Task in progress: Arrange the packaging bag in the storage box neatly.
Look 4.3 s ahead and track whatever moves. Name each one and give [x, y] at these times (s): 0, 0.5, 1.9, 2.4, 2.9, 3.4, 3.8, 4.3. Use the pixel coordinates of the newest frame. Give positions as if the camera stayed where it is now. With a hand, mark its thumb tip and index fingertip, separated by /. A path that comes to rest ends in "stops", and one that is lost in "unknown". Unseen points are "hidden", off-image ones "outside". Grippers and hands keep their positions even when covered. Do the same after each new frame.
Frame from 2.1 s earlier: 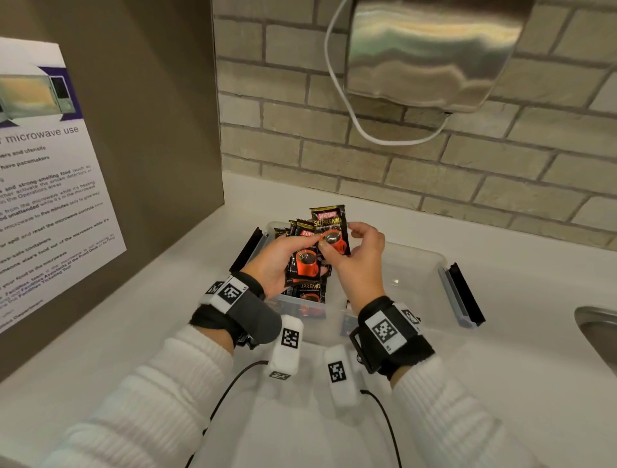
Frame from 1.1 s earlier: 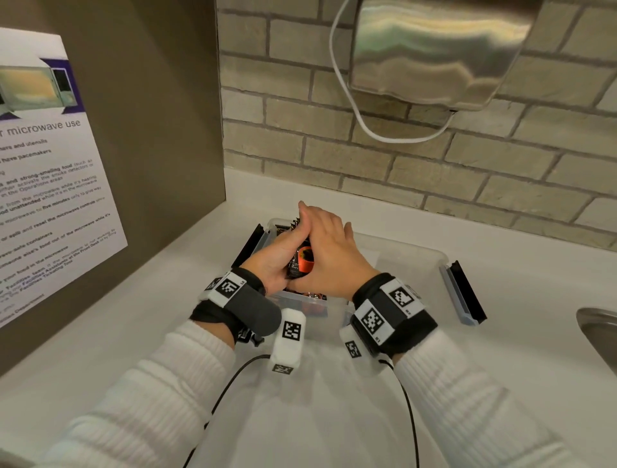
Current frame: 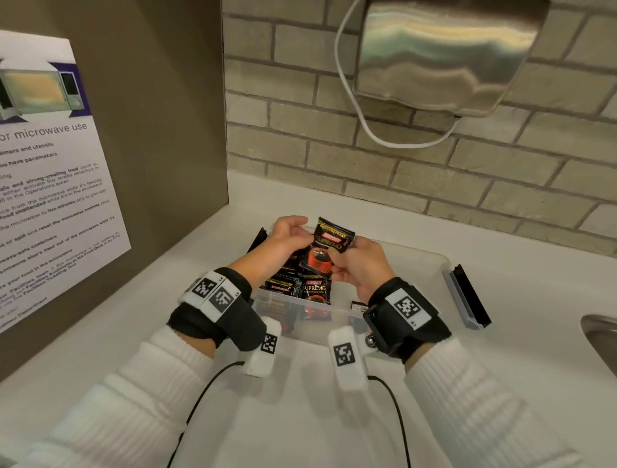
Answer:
stack of black and red coffee sachets: [326, 248] [319, 297] [316, 289] stops
bunch of black and red coffee sachets: hidden hidden [374, 317] [374, 293] [336, 258] [303, 228] [327, 253] [325, 243]
left hand: [311, 240]/[308, 219] [288, 248]/[273, 233] [278, 250]/[274, 231] [277, 253]/[275, 233] [332, 247]/[339, 238] [303, 233]/[300, 216] [307, 258]/[307, 247] [302, 234]/[305, 227]
right hand: [329, 255]/[330, 245] [326, 288]/[328, 298] [396, 311]/[391, 286] [379, 291]/[384, 287] [342, 253]/[344, 232] [362, 242]/[377, 241] [347, 240]/[333, 250] [339, 248]/[338, 244]

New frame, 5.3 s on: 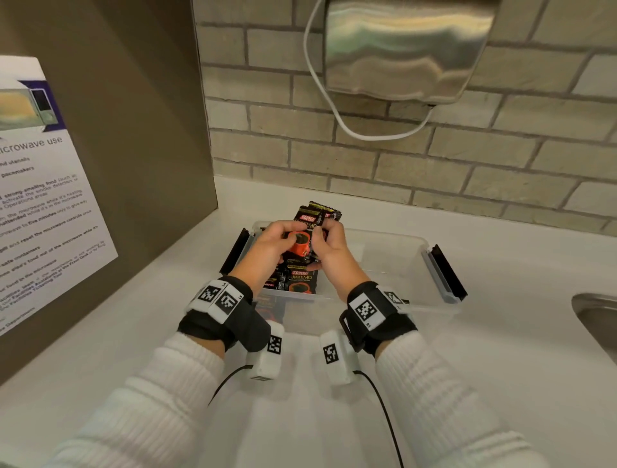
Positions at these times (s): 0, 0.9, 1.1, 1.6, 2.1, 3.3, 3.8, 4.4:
bunch of black and red coffee sachets: [308, 233] [305, 238] [302, 236] [293, 240] [291, 282] [279, 295] stops
black and red coffee sachet: hidden hidden hidden hidden hidden [399, 314] [347, 249] [310, 264]
left hand: [294, 232]/[304, 223] [311, 242]/[326, 233] [304, 241]/[318, 227] [294, 239]/[300, 226] [256, 239]/[252, 236] [254, 246]/[252, 235] [265, 235]/[267, 230] [296, 246]/[304, 239]
right hand: [313, 229]/[312, 225] [296, 265]/[305, 204] [293, 268]/[307, 200] [305, 243]/[304, 240] [311, 279]/[314, 277] [386, 308]/[389, 284] [360, 246]/[356, 232] [315, 263]/[323, 258]

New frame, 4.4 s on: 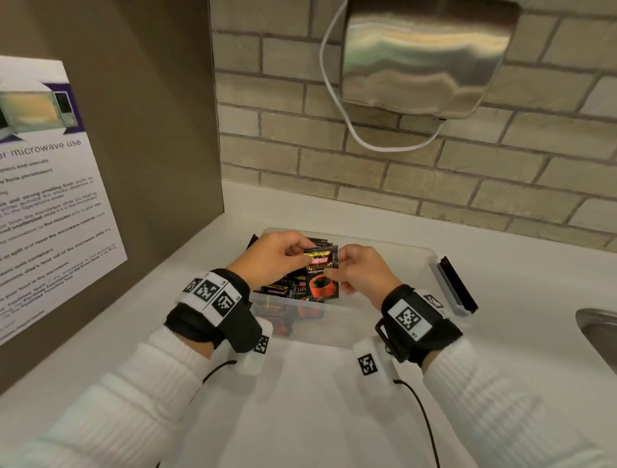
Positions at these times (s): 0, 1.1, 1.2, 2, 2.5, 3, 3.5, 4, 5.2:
black and red coffee sachet: [322, 273] [275, 307] [273, 310] [274, 307] [275, 312] stops
left hand: [309, 255]/[317, 248] [283, 277]/[284, 267] [278, 285]/[281, 272] [277, 279]/[276, 269] [281, 289]/[291, 272] [280, 261]/[294, 244] [284, 258]/[285, 245] [270, 248]/[267, 228] [261, 251]/[265, 252]
right hand: [327, 272]/[336, 268] [292, 290]/[291, 284] [284, 298]/[277, 288] [304, 299]/[303, 291] [317, 303]/[325, 277] [322, 281]/[333, 270] [313, 265]/[322, 255] [340, 251]/[347, 259] [344, 239]/[344, 261]

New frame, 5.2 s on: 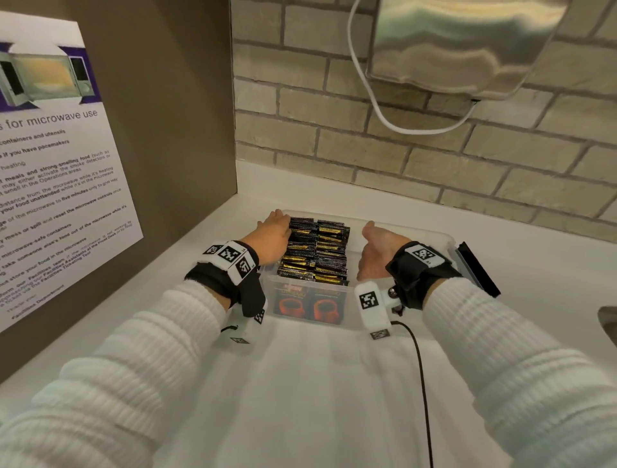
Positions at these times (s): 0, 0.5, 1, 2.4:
clear plastic storage box with black latches: [364, 270] [364, 270] [364, 270] [331, 233]
left hand: [278, 234]/[281, 235] [282, 231]/[282, 229] [280, 231]/[280, 232] [273, 221]/[254, 216]
right hand: [364, 226]/[361, 248] [358, 217]/[343, 244] [364, 213]/[359, 226] [407, 242]/[409, 243]

